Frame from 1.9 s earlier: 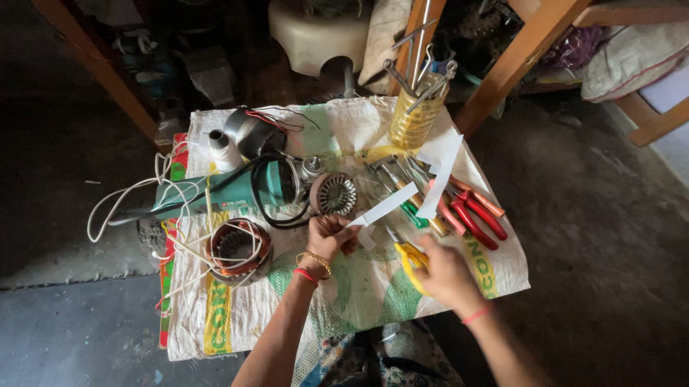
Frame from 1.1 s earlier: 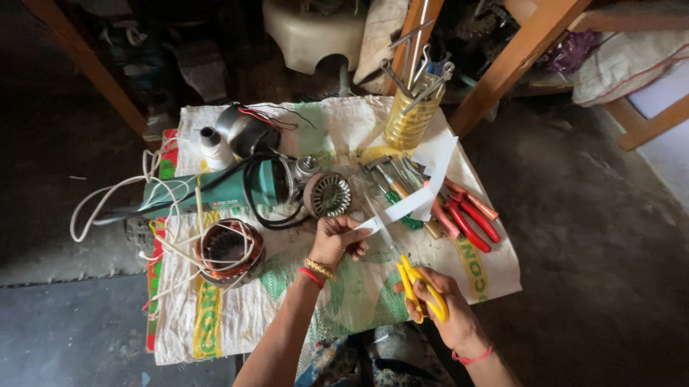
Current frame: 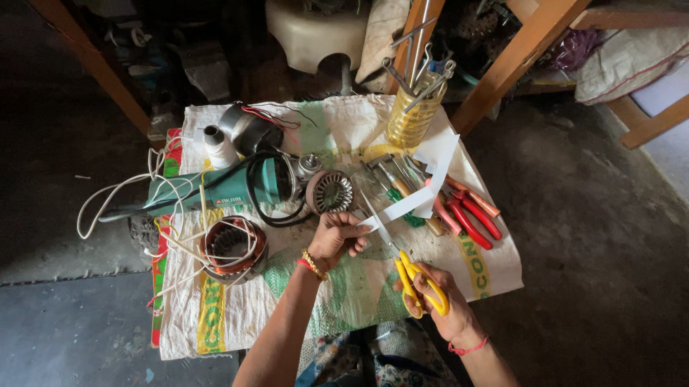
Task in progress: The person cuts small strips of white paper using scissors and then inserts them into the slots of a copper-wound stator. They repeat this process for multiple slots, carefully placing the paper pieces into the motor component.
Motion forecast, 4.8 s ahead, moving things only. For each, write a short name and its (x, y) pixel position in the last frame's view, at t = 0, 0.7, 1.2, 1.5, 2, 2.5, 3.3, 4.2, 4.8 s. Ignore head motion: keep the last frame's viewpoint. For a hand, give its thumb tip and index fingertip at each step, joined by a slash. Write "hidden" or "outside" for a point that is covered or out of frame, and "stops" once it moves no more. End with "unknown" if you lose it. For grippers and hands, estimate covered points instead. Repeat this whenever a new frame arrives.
yellow-handled scissors: (404, 260) (404, 267) (411, 244) (419, 250) stops
narrow white paper strip: (401, 207) (396, 214) (396, 214) (396, 214) (393, 207) (396, 212) (392, 207) (385, 207) (385, 209)
small white paper piece: (370, 224) (374, 238) (357, 220) stops
large white paper offcut: (438, 166) (438, 166) (438, 166) (438, 166) (448, 146) stops
left hand: (367, 227)/(365, 231) (373, 238)/(372, 239) (361, 225)/(349, 221) (359, 224)/(346, 226) (366, 229)/(360, 206) (360, 225)/(351, 225) stops
right hand: (421, 274)/(399, 272) (408, 277)/(408, 283) (418, 259)/(428, 234) (402, 237)/(415, 227) (397, 197)/(401, 193) (412, 200)/(411, 199) (409, 197)/(405, 199) (374, 213)/(390, 189) (370, 219)/(381, 193)

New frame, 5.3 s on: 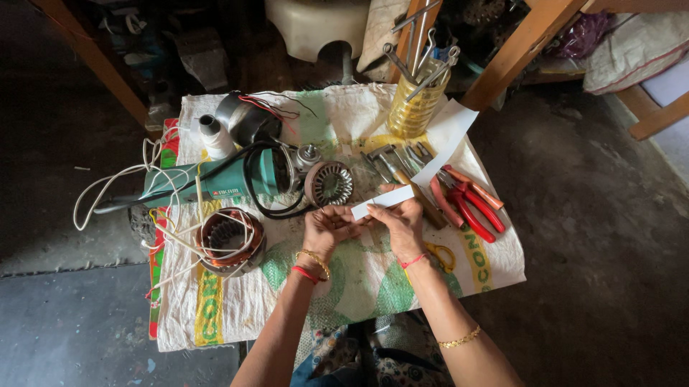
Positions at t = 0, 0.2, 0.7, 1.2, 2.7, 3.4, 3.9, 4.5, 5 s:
yellow-handled scissors: (418, 244) (418, 244) (418, 244) (418, 244) (418, 244) (401, 245) (432, 275) (422, 263) (417, 263)
narrow white paper strip: (383, 201) (383, 202) (383, 200) (382, 201) (379, 203) (375, 201) (371, 196) (374, 192) (372, 191)
left hand: (356, 226)/(351, 212) (355, 226)/(352, 213) (355, 218)/(356, 216) (358, 215)/(359, 219) (353, 214)/(353, 216) (351, 214)/(352, 214) (349, 210)/(351, 212) stops
right hand: (373, 208)/(382, 190) (372, 208)/(381, 189) (370, 211)/(380, 190) (370, 211)/(378, 191) (391, 207)/(395, 190) (421, 268)/(420, 236) (445, 289)/(436, 269) (428, 292)/(421, 261) (424, 288)/(419, 268)

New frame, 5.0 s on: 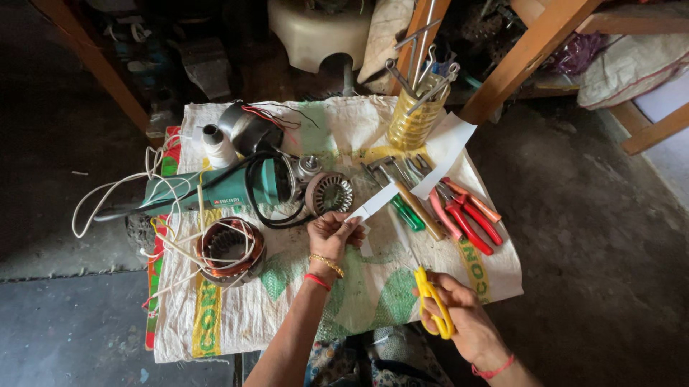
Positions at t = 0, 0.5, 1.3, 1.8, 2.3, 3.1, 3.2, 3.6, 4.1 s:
yellow-handled scissors: (421, 277) (409, 264) (400, 262) (403, 262) (402, 267) (400, 254) stops
narrow white paper strip: (375, 202) (388, 214) (386, 212) (387, 214) (391, 214) (389, 225) stops
small white paper piece: (357, 215) (368, 223) (366, 221) (367, 223) (366, 225) (370, 228) (370, 229) (364, 228) (363, 228)
left hand: (354, 218)/(354, 221) (361, 226)/(362, 227) (360, 224)/(360, 225) (359, 226)/(361, 226) (360, 227)/(359, 229) (366, 229)/(366, 232) (366, 229)/(365, 231) (368, 236)/(365, 223) (368, 232)/(365, 229)
right hand: (426, 301)/(420, 280) (421, 277)/(400, 274) (414, 272)/(396, 271) (416, 272)/(397, 272) (409, 279)/(403, 282) (403, 260)/(414, 249) (395, 245)/(398, 223) (381, 235)/(374, 226) (368, 242)/(367, 242)

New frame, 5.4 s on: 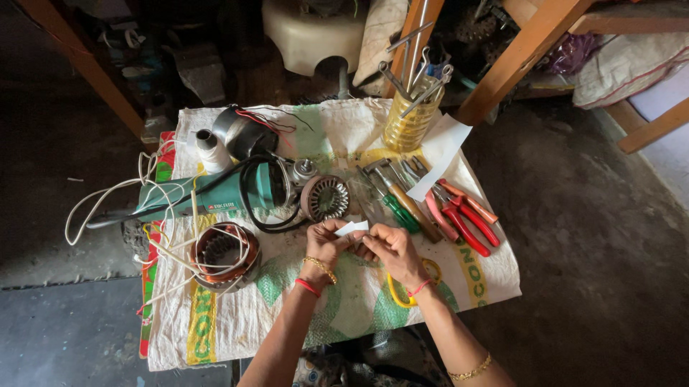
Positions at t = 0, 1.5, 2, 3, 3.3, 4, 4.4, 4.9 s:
yellow-handled scissors: (393, 258) (409, 268) (396, 268) (393, 275) (389, 276) stops
right hand: (365, 239)/(360, 243) (407, 300)/(409, 259) (397, 301)/(402, 259) (401, 296)/(395, 269) (395, 296)/(391, 272) (387, 296)/(392, 273) (382, 302)/(394, 273) (383, 296)/(389, 275)

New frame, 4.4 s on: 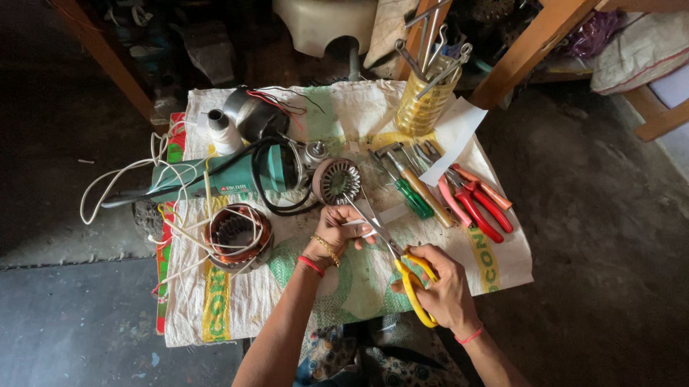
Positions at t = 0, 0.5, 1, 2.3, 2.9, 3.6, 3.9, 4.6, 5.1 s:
yellow-handled scissors: (399, 260) (395, 261) (393, 260) (425, 222) (425, 215) (424, 226) stops
small white paper piece: (354, 221) (356, 224) (356, 225) (363, 219) (360, 214) (357, 208) (359, 212) (366, 213) (368, 221)
left hand: (367, 226)/(364, 227) (369, 228)/(368, 227) (368, 229)/(368, 227) (371, 227)/(372, 216) (361, 225)/(367, 217) (353, 216)/(354, 203) (355, 219)/(354, 217) (361, 217)/(357, 219) (365, 234)/(362, 223)
right hand: (391, 285)/(404, 257) (392, 279)/(399, 259) (390, 279)/(400, 259) (427, 241)/(444, 218) (447, 210)/(454, 209) (395, 223)/(384, 213) (393, 201)/(393, 207) (389, 205)/(388, 207) (379, 215)/(380, 211)

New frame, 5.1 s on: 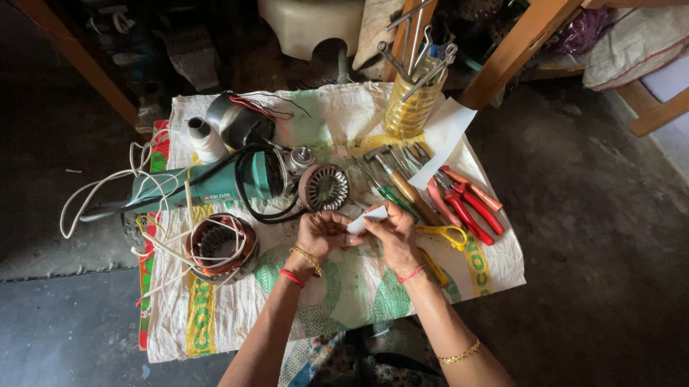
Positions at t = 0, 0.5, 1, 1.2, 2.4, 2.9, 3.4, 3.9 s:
left hand: (354, 238)/(350, 227) (350, 226)/(347, 224) (352, 231)/(348, 224) (352, 230)/(348, 224) (352, 234)/(352, 221) (352, 228)/(349, 223) (347, 225)/(341, 223) (343, 224)/(336, 222)
right hand: (367, 219)/(369, 215) (363, 223)/(364, 213) (360, 219)/(363, 217) (360, 219)/(366, 217) (360, 220)/(367, 219) (361, 222)/(365, 220) (412, 249)/(418, 233) (420, 266)/(412, 229)

